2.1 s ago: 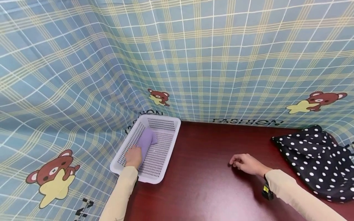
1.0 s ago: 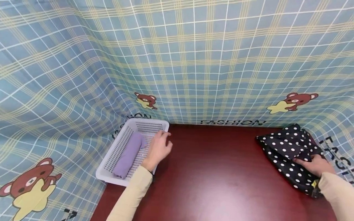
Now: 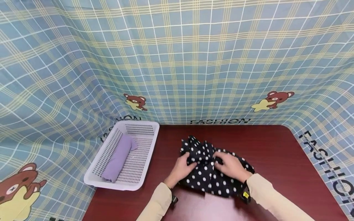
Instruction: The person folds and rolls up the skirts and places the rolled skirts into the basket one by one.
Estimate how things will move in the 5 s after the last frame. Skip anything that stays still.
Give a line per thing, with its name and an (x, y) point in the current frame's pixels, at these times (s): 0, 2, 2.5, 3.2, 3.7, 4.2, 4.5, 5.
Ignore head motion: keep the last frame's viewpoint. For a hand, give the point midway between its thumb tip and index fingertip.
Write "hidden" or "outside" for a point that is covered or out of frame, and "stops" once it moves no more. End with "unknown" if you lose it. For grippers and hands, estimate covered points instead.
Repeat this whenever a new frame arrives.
black skirt with white polka dots: (210, 169) hidden (219, 184) (222, 183) (219, 171) (212, 178) (212, 177) (210, 175)

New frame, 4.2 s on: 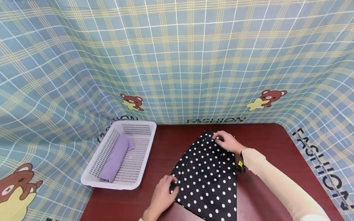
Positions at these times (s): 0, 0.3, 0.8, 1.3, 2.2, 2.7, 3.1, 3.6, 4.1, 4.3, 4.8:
black skirt with white polka dots: (207, 176) (208, 175) (206, 173) (201, 175) (204, 170) (210, 168) (208, 170) (208, 168) (208, 166) stops
left hand: (177, 185) (177, 186) (172, 190) (164, 185) (201, 198) (197, 178) (207, 210) (206, 211) (205, 205) (204, 203) (207, 196)
right hand: (216, 139) (229, 135) (223, 134) (222, 138) (246, 171) unknown

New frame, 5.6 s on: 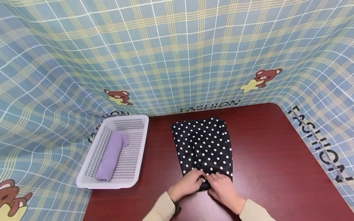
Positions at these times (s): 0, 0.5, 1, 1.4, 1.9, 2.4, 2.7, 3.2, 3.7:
black skirt with white polka dots: (204, 152) (206, 152) (205, 155) (209, 159) (205, 159) (205, 158) (205, 158) (204, 157) (206, 160)
right hand: (210, 184) (209, 180) (210, 179) (216, 182) (216, 178) (213, 178) (213, 175) stops

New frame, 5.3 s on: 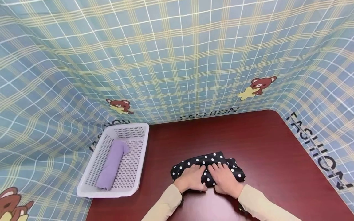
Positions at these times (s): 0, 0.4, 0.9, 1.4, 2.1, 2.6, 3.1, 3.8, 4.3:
black skirt with white polka dots: (207, 171) (208, 176) (212, 181) (209, 188) (214, 204) (207, 203) (132, 154) (130, 156) (132, 159)
left hand: (205, 180) (203, 182) (210, 188) (201, 194) (206, 209) (201, 220) (131, 163) (127, 164) (129, 167)
right hand: (213, 176) (215, 180) (214, 181) (214, 190) (226, 210) (214, 203) (138, 148) (132, 163) (135, 158)

